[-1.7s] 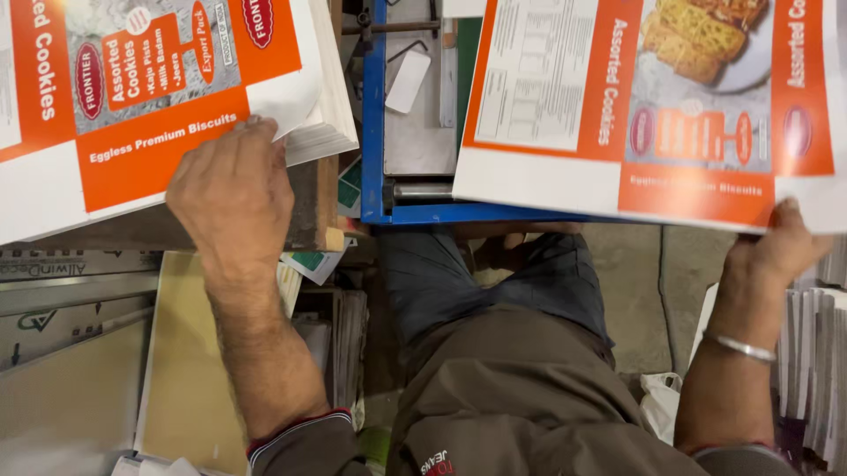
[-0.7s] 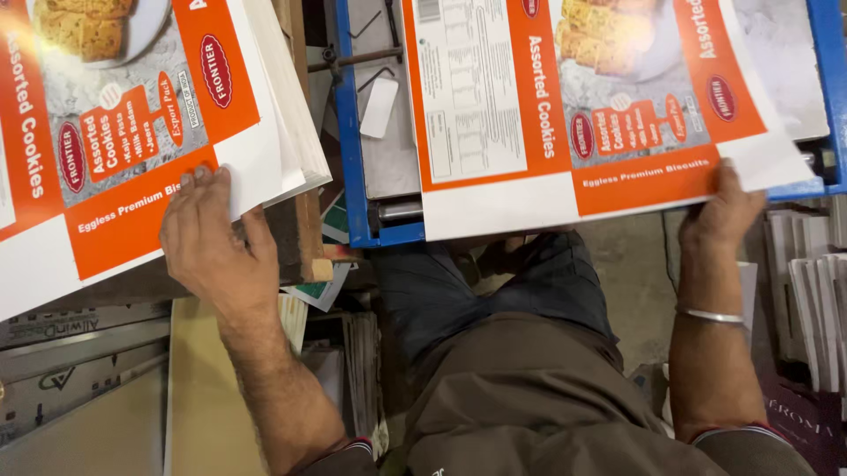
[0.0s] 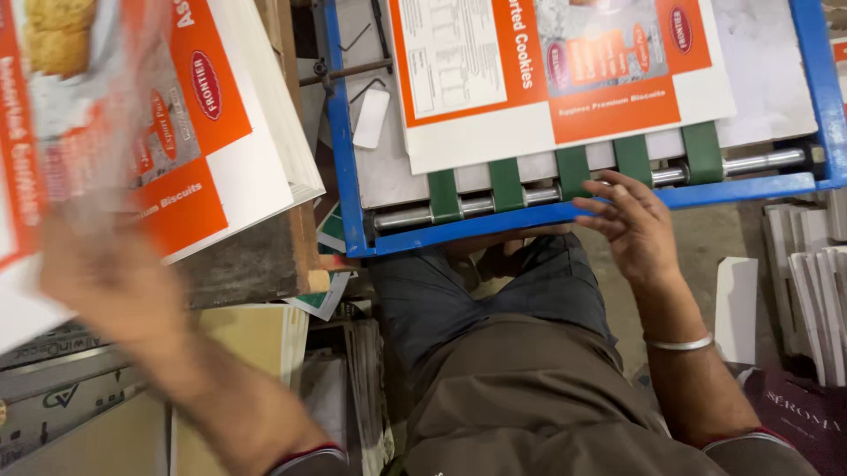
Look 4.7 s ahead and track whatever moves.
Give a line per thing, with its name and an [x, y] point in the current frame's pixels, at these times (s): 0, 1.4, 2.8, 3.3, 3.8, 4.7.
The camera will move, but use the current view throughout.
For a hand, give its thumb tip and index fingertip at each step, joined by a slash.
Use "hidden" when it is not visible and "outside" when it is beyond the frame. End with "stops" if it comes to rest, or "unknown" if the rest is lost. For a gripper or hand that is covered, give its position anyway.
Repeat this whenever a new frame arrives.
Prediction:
orange and white printed cookie box sheet: [46, 119] [585, 120] [482, 85] hidden hidden hidden
orange and white printed cookie box sheet: [179, 145] [81, 150] [207, 174] [496, 61] [584, 62] [585, 110]
orange and white printed cookie box sheet: hidden hidden hidden [37, 229] [37, 229] [80, 129]
left hand: [132, 216]/[141, 199] [229, 192]/[214, 173] [378, 183]/[358, 139] [306, 193]/[230, 136] unknown
right hand: [621, 189]/[604, 173] [762, 233]/[779, 202] [546, 198]/[513, 172] [682, 116]/[657, 95] [749, 165]/[740, 141] [747, 207]/[773, 174]

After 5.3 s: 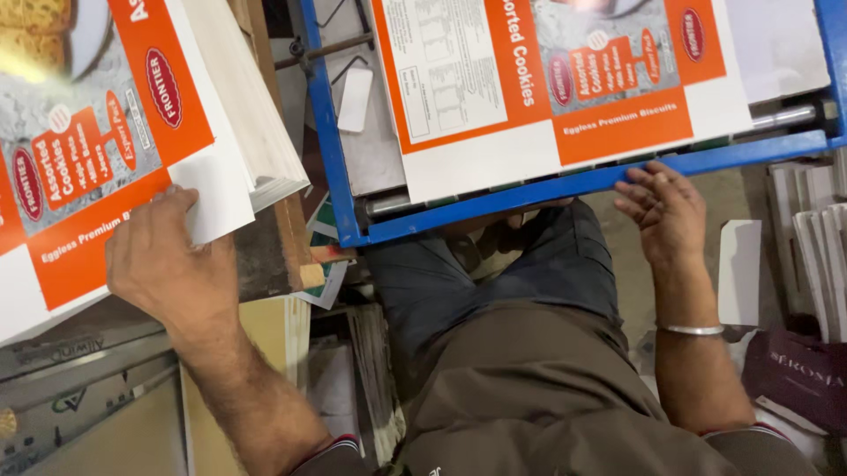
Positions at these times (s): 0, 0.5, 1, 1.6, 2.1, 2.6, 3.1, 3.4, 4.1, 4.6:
orange and white printed cookie box sheet: [53, 132] outside [353, 7] [610, 34] [587, 94] [569, 37] outside stops
orange and white printed cookie box sheet: hidden outside outside outside outside [6, 39] outside outside outside [449, 11]
left hand: [220, 207]/[190, 199] [109, 164]/[90, 146] [497, 232]/[475, 171] [242, 162]/[220, 143] [229, 174]/[207, 170] [232, 181]/[210, 171] [221, 179]/[192, 172] [218, 187]/[191, 162] [303, 164]/[263, 124] [368, 201]/[329, 141]
right hand: [662, 175]/[649, 165] [599, 181]/[582, 169] [568, 151]/[558, 123] [764, 149]/[792, 121] [757, 198]/[780, 173] [743, 108]/[764, 85] [641, 151]/[632, 144] [635, 172]/[625, 163] [543, 152]/[523, 132] [633, 103]/[633, 84]

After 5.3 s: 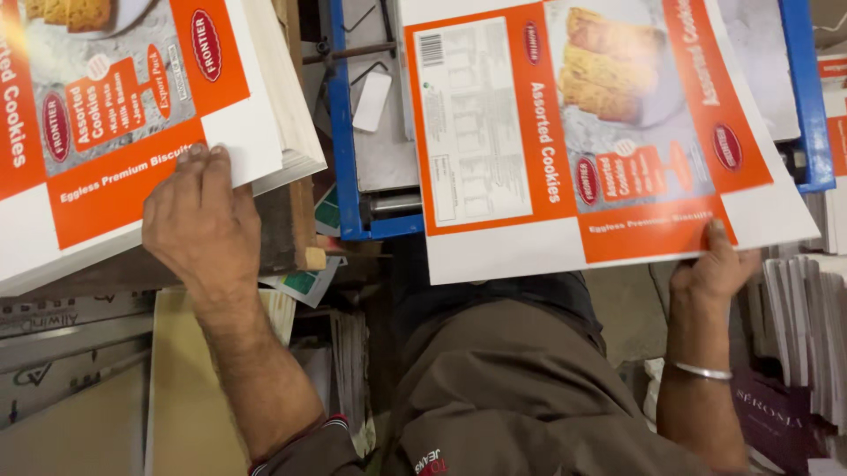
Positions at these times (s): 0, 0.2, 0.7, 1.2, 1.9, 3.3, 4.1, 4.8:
orange and white printed cookie box sheet: [589, 112] [588, 78] [560, 29] outside outside hidden hidden hidden
orange and white printed cookie box sheet: [60, 93] [56, 79] [23, 83] [85, 15] [309, 16] [583, 42] outside hidden
orange and white printed cookie box sheet: hidden hidden hidden [212, 111] hidden [56, 67] [52, 64] [535, 28]
left hand: [229, 185]/[217, 160] [227, 180]/[219, 162] [225, 184]/[212, 171] [159, 182]/[149, 148] [484, 228]/[469, 174] [253, 172]/[234, 151] [216, 157]/[204, 124] [305, 174]/[239, 127]
right hand: [711, 216]/[735, 194] [699, 172]/[723, 152] [660, 112]/[658, 103] [641, 161]/[628, 151] [513, 163]/[503, 132] [703, 124]/[709, 110] [582, 159]/[562, 138] [704, 115]/[730, 86]

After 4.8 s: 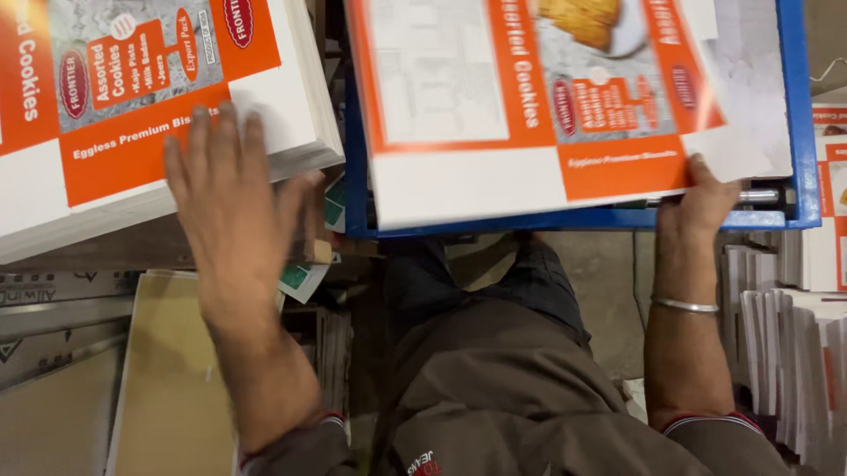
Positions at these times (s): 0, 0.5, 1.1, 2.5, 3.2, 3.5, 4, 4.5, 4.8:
orange and white printed cookie box sheet: [543, 59] [595, 120] [598, 100] [612, 12] hidden hidden hidden hidden hidden
orange and white printed cookie box sheet: [73, 53] [79, 70] [96, 48] [289, 79] [605, 70] [587, 128] [588, 92] [579, 29] [579, 29]
orange and white printed cookie box sheet: hidden hidden hidden [27, 60] [27, 60] [85, 40] [82, 38] [72, 34] [61, 39]
left hand: [318, 175]/[260, 123] [254, 157]/[239, 129] [256, 160]/[244, 143] [493, 232]/[481, 177] [260, 158]/[245, 125] [256, 166]/[247, 138] [255, 170]/[243, 142] [253, 179]/[236, 132] [204, 168]/[195, 124]
right hand: [694, 155]/[719, 130] [721, 233]/[747, 209] [725, 190]/[745, 173] [521, 181]/[505, 153] [739, 184]/[766, 165] [716, 251]/[742, 228] [710, 192]/[725, 173] [662, 201]/[649, 193] [634, 207]/[623, 198]

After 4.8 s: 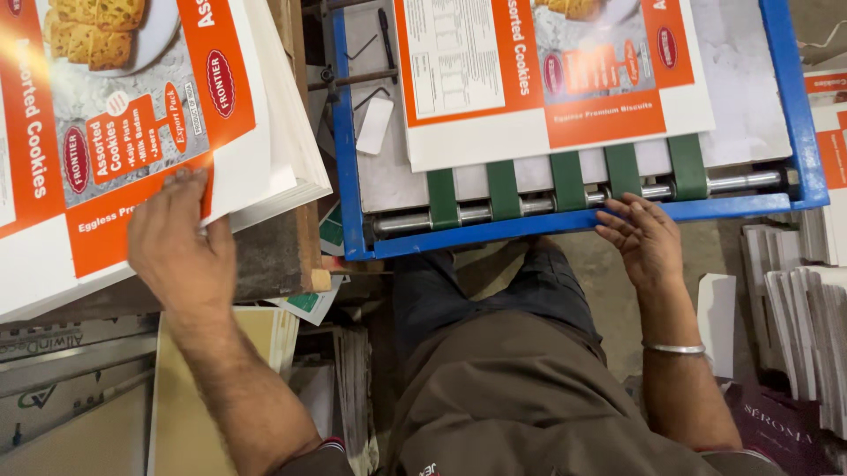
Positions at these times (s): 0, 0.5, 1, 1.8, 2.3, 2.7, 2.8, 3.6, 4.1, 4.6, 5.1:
orange and white printed cookie box sheet: [66, 119] [219, 133] [511, 74] [574, 126] [562, 72] [562, 23] [562, 23] [562, 23] hidden hidden hidden
orange and white printed cookie box sheet: hidden [22, 145] [22, 145] [57, 120] [46, 124] [38, 100] [41, 93] [275, 95] [564, 68] [568, 115] [565, 70]
orange and white printed cookie box sheet: hidden hidden hidden hidden hidden hidden hidden [26, 100] [26, 100] [63, 82] [59, 92]
left hand: [209, 211]/[196, 172] [435, 222]/[422, 178] [300, 194]/[246, 155] [250, 200]/[235, 176] [251, 202]/[236, 179] [256, 206]/[233, 174] [259, 209]/[234, 174] [476, 238]/[468, 191] [283, 180]/[235, 135] [254, 174]/[235, 147] [266, 188]/[238, 161]
right hand: [638, 203]/[626, 195] [520, 205]/[498, 176] [687, 143]/[704, 117] [732, 224]/[754, 196] [676, 175]/[678, 162] [624, 218]/[612, 210] [622, 220]/[609, 212] [507, 206]/[486, 186] [718, 150]/[741, 125] [715, 225]/[738, 200] [692, 152]/[703, 137]

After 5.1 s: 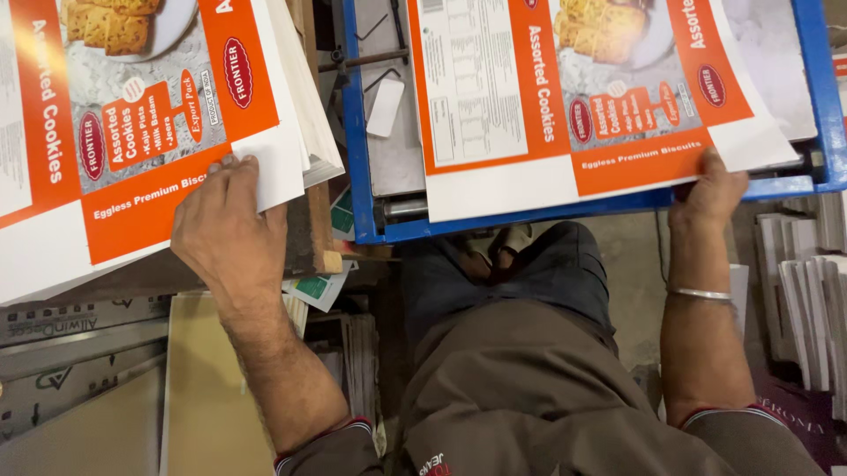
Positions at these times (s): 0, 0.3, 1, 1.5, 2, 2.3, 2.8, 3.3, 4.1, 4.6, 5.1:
orange and white printed cookie box sheet: [582, 73] [576, 35] [576, 35] hidden hidden hidden hidden hidden hidden hidden hidden
orange and white printed cookie box sheet: [79, 112] [76, 117] [297, 110] [573, 45] [594, 108] [595, 124] [582, 70] [567, 42] [567, 42] hidden hidden
orange and white printed cookie box sheet: hidden hidden [18, 149] [18, 149] [67, 111] [77, 99] [57, 120] [56, 115] [485, 86] [607, 93] [593, 122]
orange and white printed cookie box sheet: hidden hidden hidden hidden hidden hidden hidden [140, 104] [140, 104] [140, 104] [77, 105]
left hand: [279, 192]/[251, 166] [276, 204]/[247, 170] [503, 232]/[479, 178] [283, 182]/[251, 148] [267, 195]/[250, 168] [252, 195]/[241, 177] [265, 206]/[244, 180] [163, 192]/[152, 173] [475, 318]/[439, 248] [444, 312]/[411, 251] [279, 185]/[242, 144]
right hand: [710, 148]/[721, 132] [655, 180]/[645, 170] [550, 190]/[530, 150] [734, 127]/[759, 97] [747, 223]/[774, 197] [748, 227]/[771, 198] [719, 157]/[726, 140] [656, 180]/[646, 170] [686, 151]/[697, 130] [749, 185]/[772, 163] [747, 226]/[767, 199]

